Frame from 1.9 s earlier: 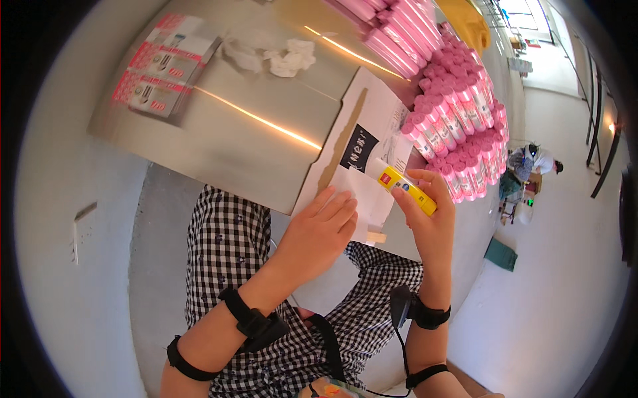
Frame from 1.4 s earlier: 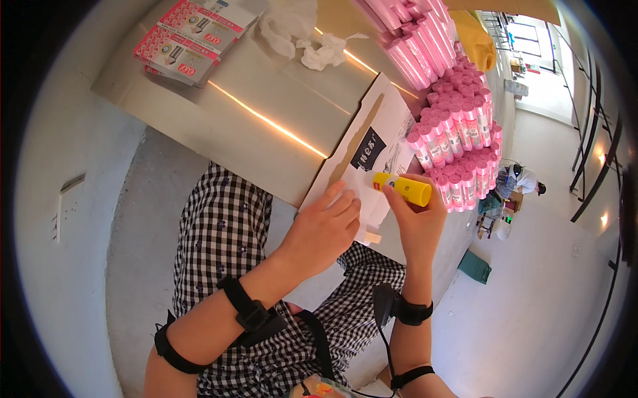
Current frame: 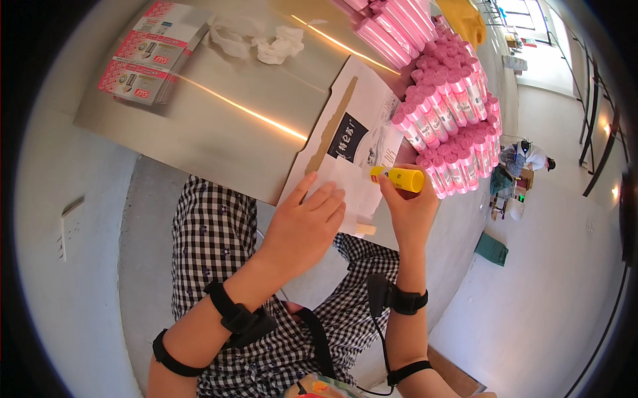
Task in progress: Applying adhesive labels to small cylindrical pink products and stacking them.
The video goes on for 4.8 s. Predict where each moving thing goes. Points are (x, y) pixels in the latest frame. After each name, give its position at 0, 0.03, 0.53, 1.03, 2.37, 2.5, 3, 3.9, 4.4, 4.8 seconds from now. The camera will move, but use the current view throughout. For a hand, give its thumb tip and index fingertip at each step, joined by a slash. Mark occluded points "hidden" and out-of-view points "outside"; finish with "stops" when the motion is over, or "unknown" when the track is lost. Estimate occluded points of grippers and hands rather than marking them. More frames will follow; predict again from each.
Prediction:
yellow glue stick: (396, 178) (398, 179) (366, 171) (397, 179) (365, 168) (374, 170) (396, 186) (459, 250) (426, 226) (426, 222)
left hand: (331, 228)/(339, 206) (331, 228)/(339, 206) (329, 229)/(339, 207) (329, 228)/(339, 206) (328, 229)/(339, 207) (329, 229)/(341, 207) (329, 230)/(340, 207) (322, 235)/(341, 208) (273, 190)/(278, 182) (251, 167)/(251, 171)
right hand: (381, 176)/(397, 173) (383, 176)/(398, 174) (354, 174)/(373, 164) (379, 178)/(395, 172) (357, 170)/(374, 165) (356, 169)/(374, 164) (379, 186)/(395, 181) (442, 252)/(444, 247) (404, 218)/(421, 217) (403, 219)/(427, 215)

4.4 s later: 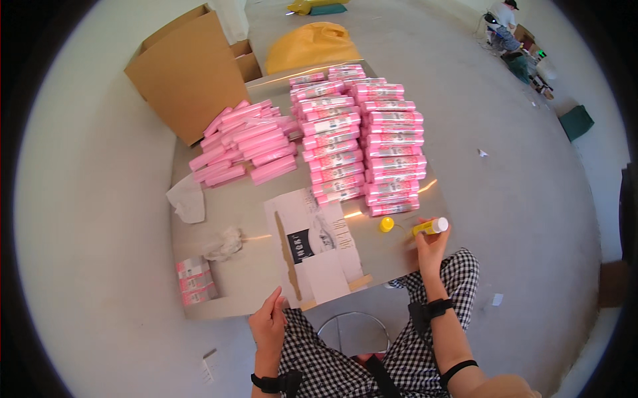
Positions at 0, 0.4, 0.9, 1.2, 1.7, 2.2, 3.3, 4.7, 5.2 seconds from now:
pink plastic bag roll: (273, 167) (273, 167) (273, 167) (273, 167) (276, 168) (309, 312) outside (366, 379) (369, 360)
left hand: (279, 301)/(282, 295) (259, 299)/(265, 299) (196, 297)/(200, 301) (232, 287)/(237, 298) (267, 178)/(264, 165) (278, 316)/(295, 307) outside/(364, 395) (361, 392)/(361, 369) (360, 370)/(362, 351)
right hand: (418, 234)/(432, 219) (421, 234)/(438, 210) (429, 294)/(436, 269) (381, 295)/(383, 275) (375, 303)/(376, 284) (359, 336)/(373, 288) (414, 394)/(411, 378) (384, 386)/(374, 357) (385, 362)/(380, 347)

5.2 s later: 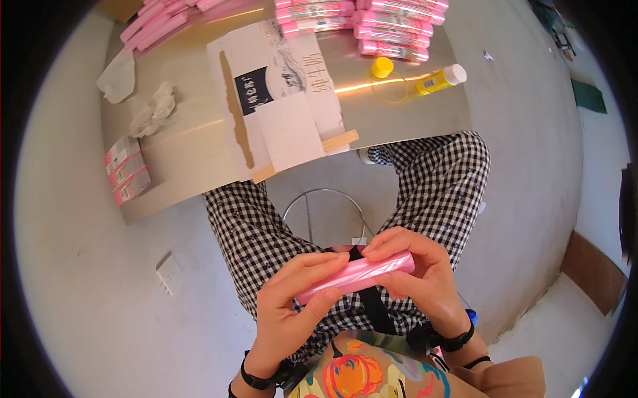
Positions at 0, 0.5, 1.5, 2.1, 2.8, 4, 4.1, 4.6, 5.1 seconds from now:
pink plastic bag roll: (355, 277) (439, 268) (440, 275) (433, 278) (433, 265) (305, 176) (289, 155) (288, 134) (289, 135)
left hand: (341, 292)/(345, 261) (433, 254)/(435, 250) (423, 271)/(419, 253) (414, 267)/(407, 260) (416, 259)/(404, 258) (279, 195)/(279, 184) (263, 171)/(264, 163) (265, 148)/(255, 145) (298, 177)/(282, 150)
right hand: (378, 282)/(373, 257) (444, 276)/(451, 254) (446, 286)/(456, 255) (447, 273)/(453, 271) (451, 268)/(457, 249) (339, 176)/(346, 160) (323, 154)/(328, 139) (320, 135)/(326, 120) (319, 136)/(324, 120)

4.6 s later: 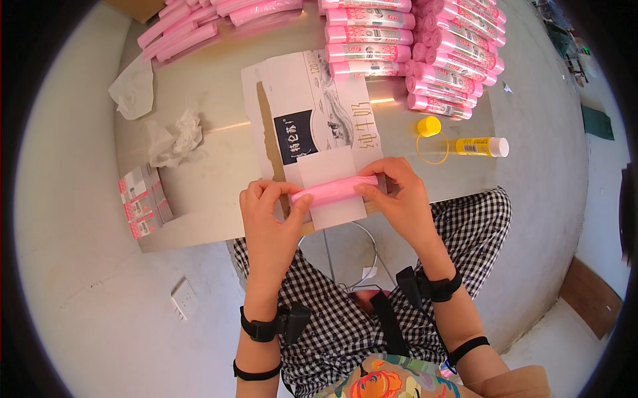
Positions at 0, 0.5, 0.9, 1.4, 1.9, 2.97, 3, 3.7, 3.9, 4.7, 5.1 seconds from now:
printed paper label with white back: (331, 184) (331, 184) (330, 179) (332, 183) (331, 185) (339, 235) (348, 245) (400, 377) (406, 379) (401, 357) (406, 358)
pink plastic bag roll: (334, 190) (335, 191) (335, 193) (339, 186) (331, 192) (343, 252) (356, 261) (403, 391) (404, 388) (400, 365) (402, 362)
left hand: (307, 199)/(294, 192) (338, 231)/(328, 206) (326, 213)/(325, 204) (326, 194)/(320, 189) (323, 188)/(317, 179) (321, 237)/(342, 219) (328, 256)/(348, 234) (383, 380)/(396, 373) (399, 380)/(403, 376) (402, 359)/(396, 362) (404, 366)/(395, 355)
right hand: (361, 189)/(368, 175) (360, 191)/(366, 174) (361, 189)/(369, 175) (359, 188)/(367, 179) (348, 208)/(345, 186) (382, 257)/(365, 240) (385, 277)/(369, 259) (474, 392)/(446, 333) (471, 363)/(434, 338) (440, 348)/(418, 345) (422, 374)/(414, 346)

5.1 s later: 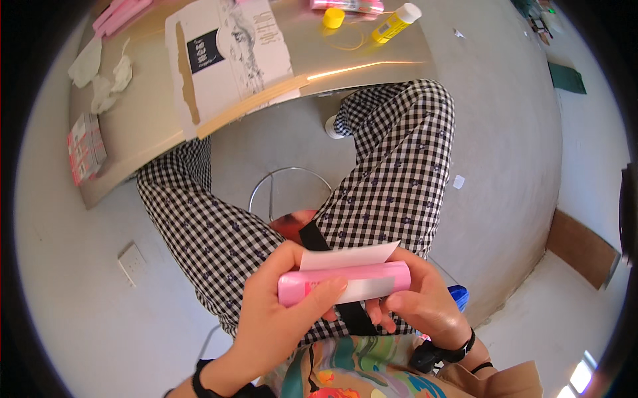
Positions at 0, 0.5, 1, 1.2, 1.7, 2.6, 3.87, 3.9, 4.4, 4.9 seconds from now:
printed paper label with white back: (349, 275) (344, 300) (334, 297) (337, 296) (327, 307) (344, 303) (323, 308) (322, 309) (317, 336) (340, 323)
pink plastic bag roll: (344, 283) (342, 300) (338, 294) (341, 296) (332, 305) (341, 305) (328, 307) (327, 309) (326, 329) (340, 320)
left hand: (343, 282)/(332, 272) (326, 307)/(319, 287) (320, 300)/(313, 281) (326, 307)/(320, 283) (320, 310)/(318, 289) (326, 312)/(324, 282) (311, 321)/(314, 292) (310, 322)/(312, 294) (312, 337)/(301, 313) (312, 339)/(328, 303)
right hand: (380, 300)/(364, 262) (362, 317)/(352, 277) (352, 307)/(344, 276) (356, 300)/(352, 280) (343, 310)/(341, 291) (355, 306)/(355, 288) (344, 319)/(345, 293) (344, 320)/(344, 294) (344, 336)/(334, 325) (369, 320)/(357, 311)

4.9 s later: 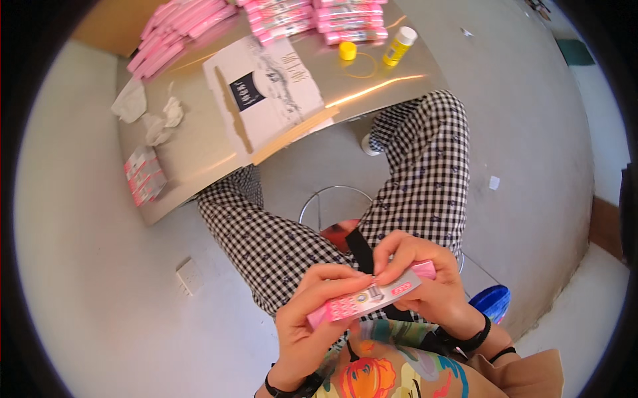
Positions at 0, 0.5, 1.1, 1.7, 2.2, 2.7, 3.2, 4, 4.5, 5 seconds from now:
printed paper label with white back: (372, 297) (364, 275) (360, 275) (358, 262) (377, 274) (387, 289) (387, 288) (387, 290) (382, 288) (348, 304)
pink plastic bag roll: (372, 295) (362, 272) (365, 269) (352, 264) (367, 277) (376, 289) (376, 289) (377, 290) (375, 288) (353, 300)
left hand: (350, 314)/(361, 281) (343, 287)/(350, 269) (329, 272)/(337, 252) (340, 276)/(339, 238) (351, 296)/(356, 265) (372, 312)/(367, 286) (364, 315)/(369, 291) (367, 312)/(368, 295) (364, 312)/(362, 294) (337, 304)/(314, 303)
right hand: (395, 294)/(384, 284) (385, 268)/(378, 258) (387, 266)/(371, 270) (381, 255)/(373, 244) (397, 268)/(389, 255) (403, 283)/(396, 272) (405, 280)/(399, 271) (408, 287)/(400, 274) (404, 288)/(394, 270) (376, 309)/(367, 297)

